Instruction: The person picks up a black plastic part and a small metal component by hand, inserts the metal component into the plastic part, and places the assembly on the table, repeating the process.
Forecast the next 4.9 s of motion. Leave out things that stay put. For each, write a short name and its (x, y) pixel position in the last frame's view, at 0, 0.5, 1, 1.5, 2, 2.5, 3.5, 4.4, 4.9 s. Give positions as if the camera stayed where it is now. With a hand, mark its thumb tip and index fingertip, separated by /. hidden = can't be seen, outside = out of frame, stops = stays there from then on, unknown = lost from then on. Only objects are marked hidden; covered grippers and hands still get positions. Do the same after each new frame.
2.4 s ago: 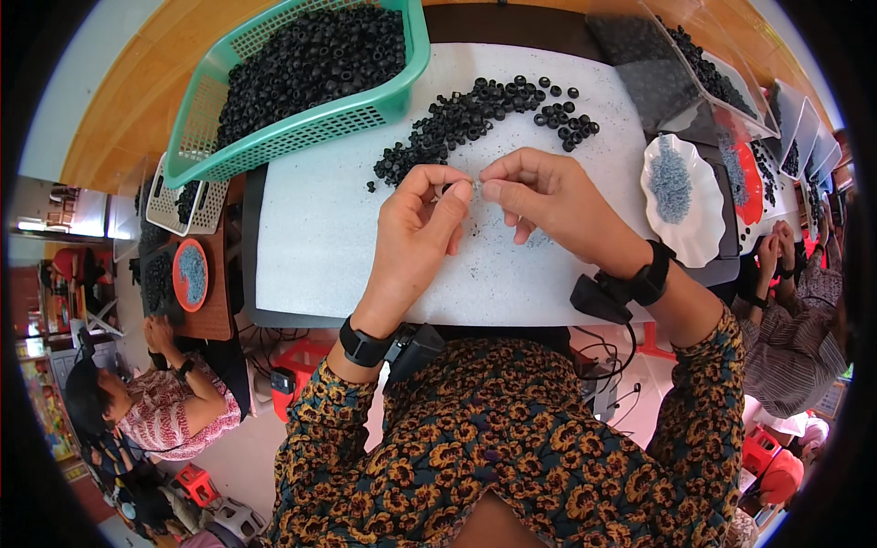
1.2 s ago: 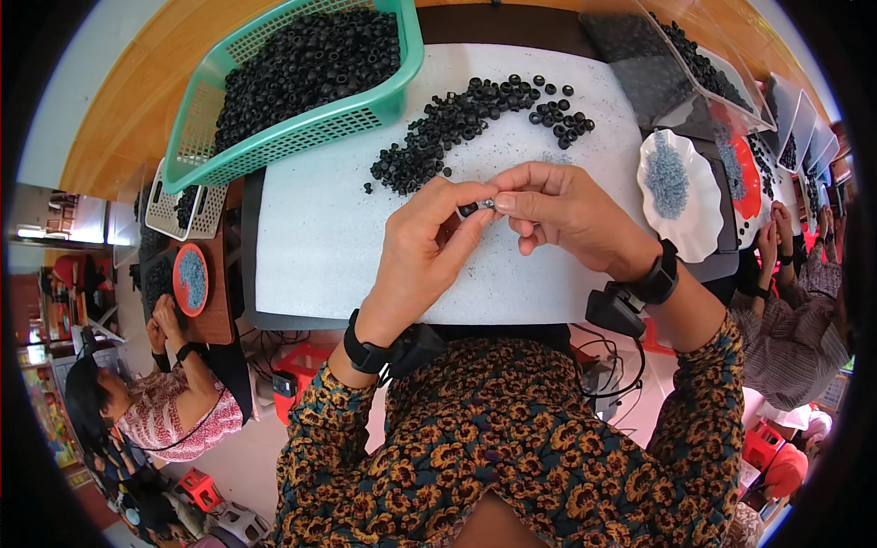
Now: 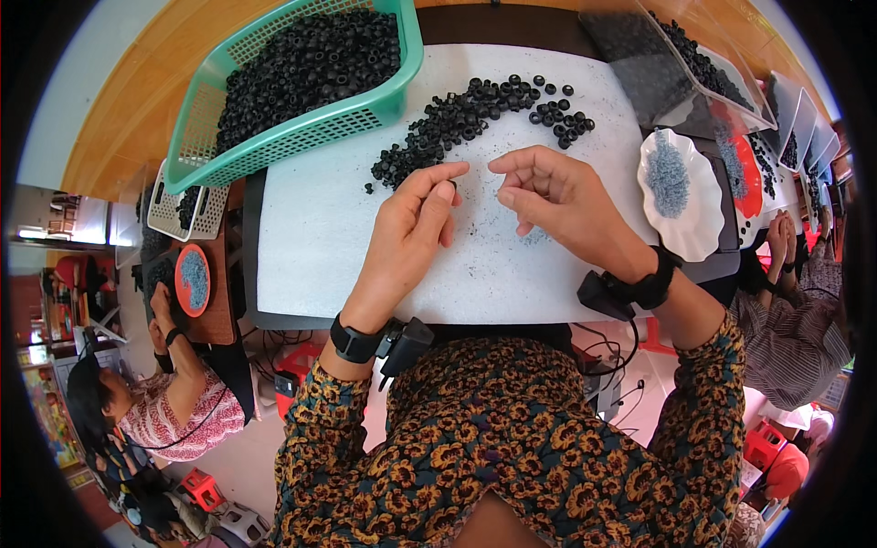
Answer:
round black plastic cap: (452, 185) (466, 206) (460, 245) (434, 236) (444, 227) (447, 224) (453, 206) (457, 208) (461, 209)
left hand: (458, 190)/(467, 182) (463, 219)/(463, 194) (460, 257)/(461, 232) (434, 251)/(435, 229) (436, 239)/(447, 213) (442, 233)/(451, 210) (443, 216)/(452, 196) (438, 211)/(458, 190) (456, 222)/(460, 199)
right hand: (506, 196)/(495, 169) (495, 209)/(485, 201) (477, 240)/(479, 235) (457, 247)/(448, 229) (469, 234)/(459, 219) (476, 232)/(466, 218) (485, 214)/(484, 198) stops

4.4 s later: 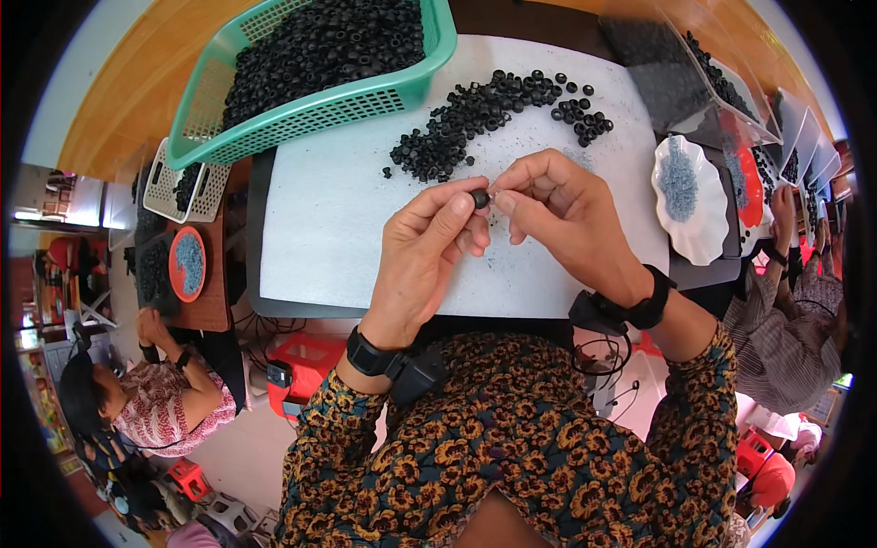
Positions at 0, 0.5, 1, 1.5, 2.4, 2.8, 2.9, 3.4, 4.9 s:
round black plastic cap: (480, 199) (483, 200) (487, 203) (481, 206) (452, 206) (486, 211) (494, 212) (502, 206) (527, 225)
small black plastic insert: hidden hidden hidden hidden (482, 165) (495, 174) (502, 174) (522, 203) hidden
left hand: (461, 201)/(481, 180) (478, 213)/(483, 190) (481, 221)/(482, 189) (479, 223)/(480, 200) (453, 220)/(449, 197) (488, 230)/(486, 196) (493, 231)/(492, 197) (494, 218)/(501, 193) (522, 240)/(542, 213)
right hand: (505, 200)/(502, 188) (509, 201)/(506, 189) (510, 206)/(509, 191) (511, 225)/(498, 204) (492, 176)/(492, 163) (506, 191)/(501, 176) (512, 189)/(506, 173) (531, 210)/(519, 196) (543, 217)/(528, 239)

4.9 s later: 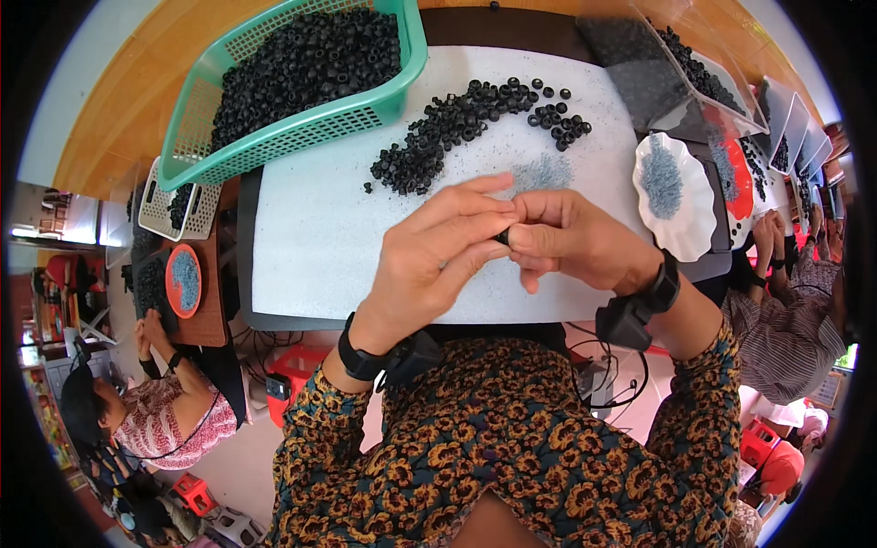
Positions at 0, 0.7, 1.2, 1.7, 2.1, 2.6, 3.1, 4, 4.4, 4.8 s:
left hand: (501, 250)/(519, 224) (421, 233)/(422, 206) (403, 230)/(407, 206) (407, 233)/(411, 209) (454, 213)/(458, 188) (472, 210)/(475, 198) (473, 197)/(474, 191) (464, 190)/(458, 180) (464, 190)/(458, 173) (458, 178)/(456, 163)
right hand: (519, 228)/(507, 249) (662, 53)/(620, 54) (459, 180)/(454, 172) (471, 180)/(466, 175) (479, 182)/(467, 168) (489, 197)/(472, 177) (492, 187)/(479, 164) (510, 181)/(498, 171) (507, 130)/(503, 120) (515, 131)/(511, 125)

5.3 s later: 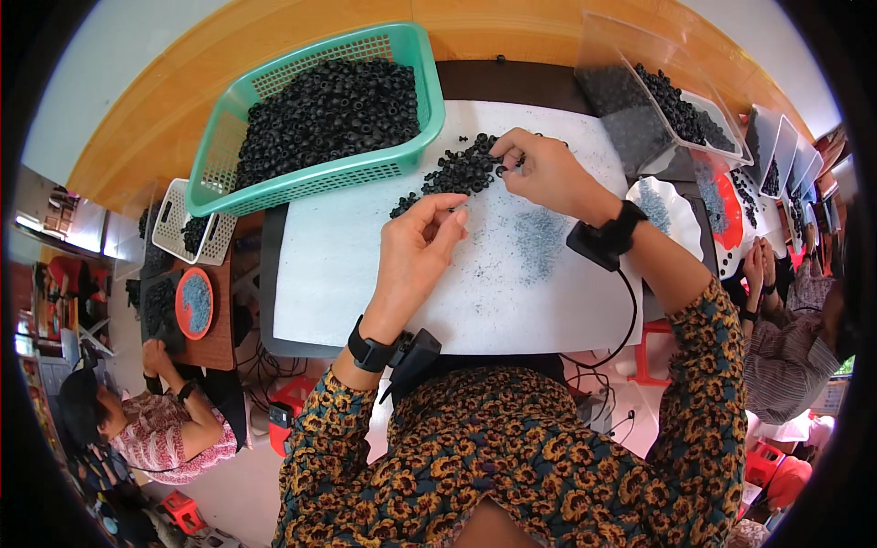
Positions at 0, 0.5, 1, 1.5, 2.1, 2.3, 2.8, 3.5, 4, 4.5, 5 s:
round black plastic cap: (500, 170) (491, 234) (497, 262) (469, 285) (421, 262) (433, 256) (462, 253) (417, 271) (409, 269) (402, 267) (403, 264)
left hand: (462, 217)/(463, 203) (482, 254)/(484, 228) (488, 277)/(493, 257) (464, 297)/(467, 276) (420, 273)/(421, 252) (432, 266)/(435, 246) (458, 264)/(461, 245) (415, 285)/(419, 266) unknown
right hand: (512, 174)/(505, 161) (507, 242)/(496, 218) (508, 268)/(507, 256) (490, 284)/(483, 285) (488, 233)/(491, 230) (487, 231)/(489, 228) (480, 252)/(470, 242) (450, 241)/(448, 236) (446, 240)/(449, 235) (442, 245)/(440, 244) (442, 247)/(433, 243)

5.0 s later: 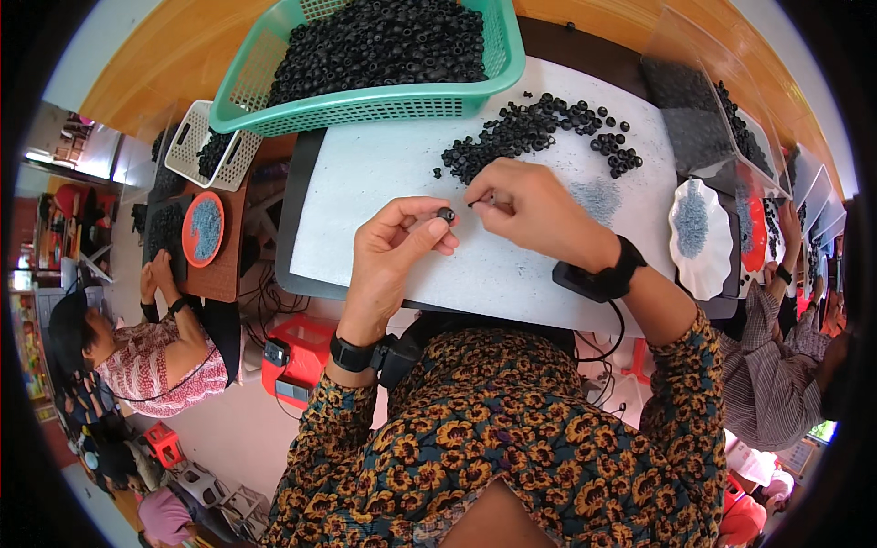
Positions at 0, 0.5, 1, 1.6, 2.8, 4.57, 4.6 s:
round black plastic cap: (445, 215) (489, 212) (506, 222) (519, 225) (563, 241) (579, 189) (579, 188)
left hand: (439, 223)/(443, 204) (483, 219)/(489, 202) (503, 232)/(508, 212) (517, 236)/(525, 220) (558, 250)/(579, 224) (529, 226)/(547, 193) (527, 226)/(544, 193)
right hand: (489, 204)/(481, 198) (510, 221)/(505, 212) (524, 225)/(517, 212) (542, 225)/(535, 215) (580, 243)/(553, 249) (584, 205)/(553, 221) (602, 192)/(571, 204)

